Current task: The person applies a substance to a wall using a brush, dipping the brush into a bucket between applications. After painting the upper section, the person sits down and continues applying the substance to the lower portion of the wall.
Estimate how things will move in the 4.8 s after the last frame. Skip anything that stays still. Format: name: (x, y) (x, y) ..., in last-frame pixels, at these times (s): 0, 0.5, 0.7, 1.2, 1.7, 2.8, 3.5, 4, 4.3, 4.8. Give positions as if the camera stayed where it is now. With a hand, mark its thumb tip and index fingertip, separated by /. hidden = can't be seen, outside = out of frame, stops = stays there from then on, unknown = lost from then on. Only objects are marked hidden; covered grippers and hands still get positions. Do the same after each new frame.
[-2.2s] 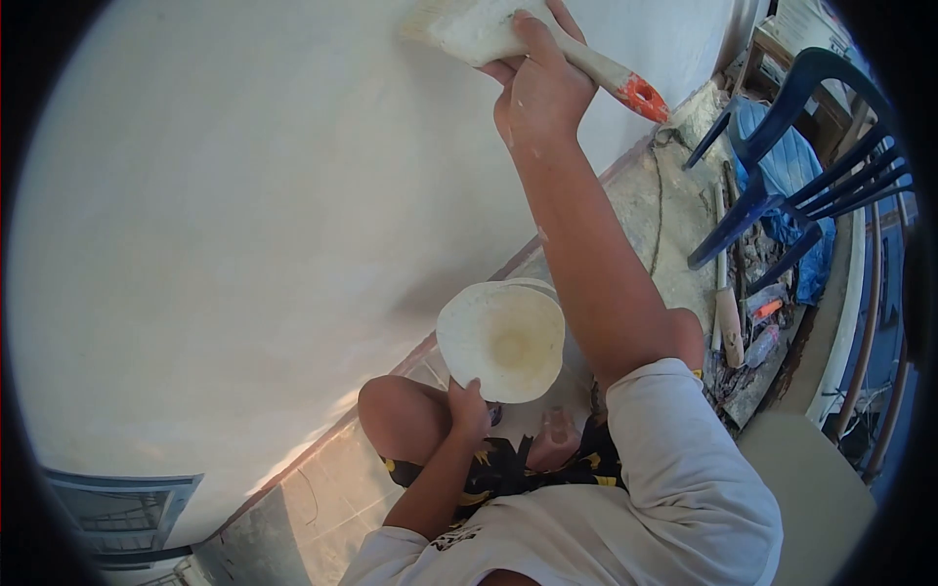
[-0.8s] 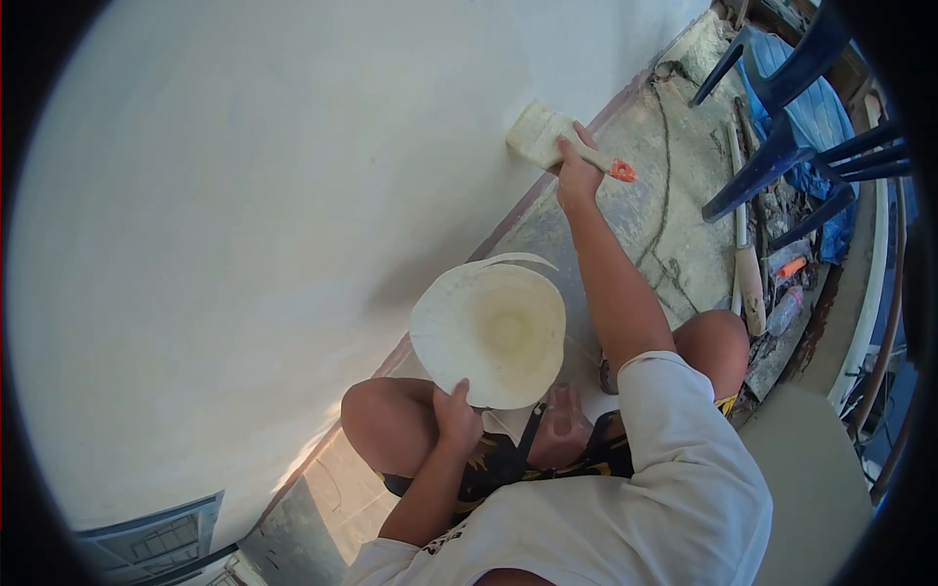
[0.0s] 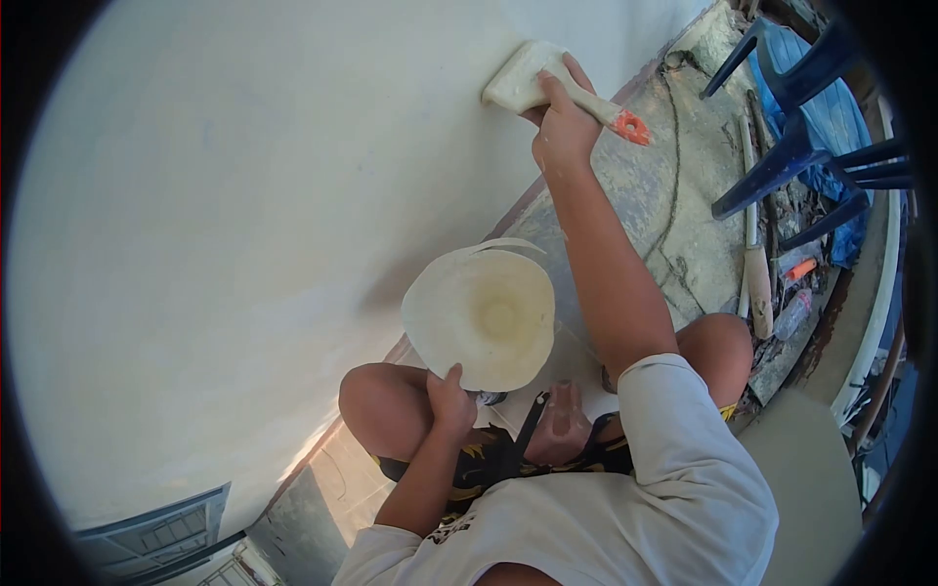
wide paintbrush with orange-tipped handle: (554, 88) (558, 122) (561, 65) (599, 341) (526, 360) (521, 395) (580, 335) (571, 332) (579, 328) (563, 327)
white plastic paint bucket: (479, 316) (479, 324) (484, 313) (515, 316) (499, 370) (501, 343) (495, 321) (506, 319) (503, 316) (515, 332)
left hand: (461, 366)/(449, 346) (460, 371)/(448, 351) (463, 360)/(451, 340) (473, 356)/(465, 328) (454, 404)/(426, 357) (458, 380)/(450, 350) (465, 363)/(459, 335) (474, 361)/(467, 333) (468, 359)/(461, 332) (472, 368)/(464, 339)
right hand: (549, 81)/(568, 64) (550, 112)/(571, 97) (571, 61)/(587, 40) (571, 346)/(563, 287) (509, 379)/(506, 334) (498, 401)/(496, 359) (578, 335)/(586, 287) (569, 335)/(579, 296) (582, 330)/(582, 294) (548, 341)/(566, 308)

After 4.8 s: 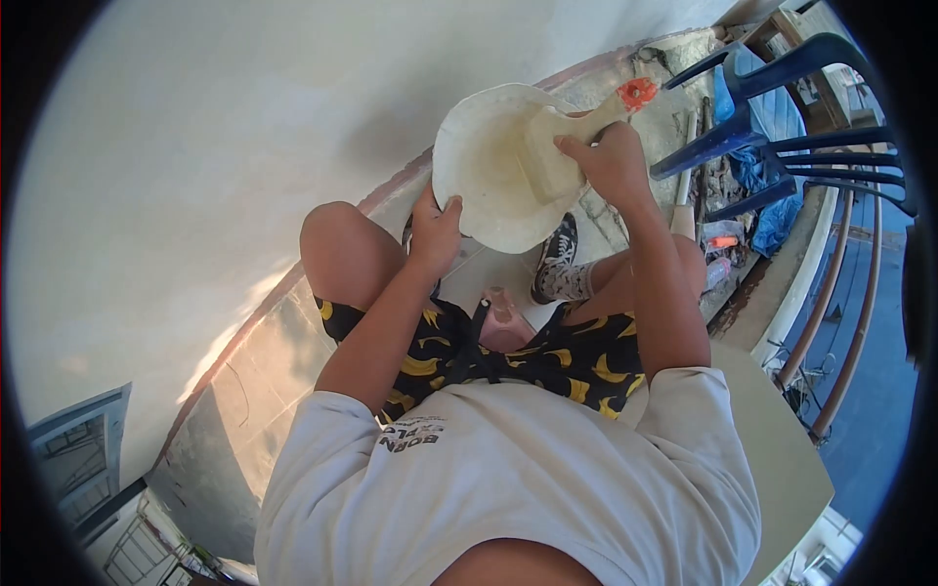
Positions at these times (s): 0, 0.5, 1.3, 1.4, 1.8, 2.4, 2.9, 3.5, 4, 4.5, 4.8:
wide paintbrush with orange-tipped handle: (575, 138) (528, 131) (519, 132) (518, 131) (539, 141) (570, 175) (582, 146) (583, 99) (580, 82) (567, 72) (559, 89)
white plastic paint bucket: (507, 167) (502, 162) (501, 160) (500, 159) (499, 158) (494, 161) (493, 158) (488, 195) (482, 191) (479, 186) (476, 186)
left hand: (459, 197)/(453, 171) (453, 193)/(448, 163) (455, 199)/(441, 153) (455, 198)/(441, 152) (454, 200)/(442, 161) (459, 199)/(451, 171) (463, 196)/(454, 172) (455, 213)/(444, 198) (455, 205)/(441, 189) stops
right hand: (565, 141)/(574, 130) (512, 145)/(538, 155) (507, 144)/(533, 159) (506, 144)/(534, 155) (522, 147)/(536, 122) (549, 177)/(560, 149) (584, 147)/(591, 129) (586, 96)/(595, 95) (581, 72)/(592, 72) (568, 67)/(579, 67) (561, 78)/(574, 79)

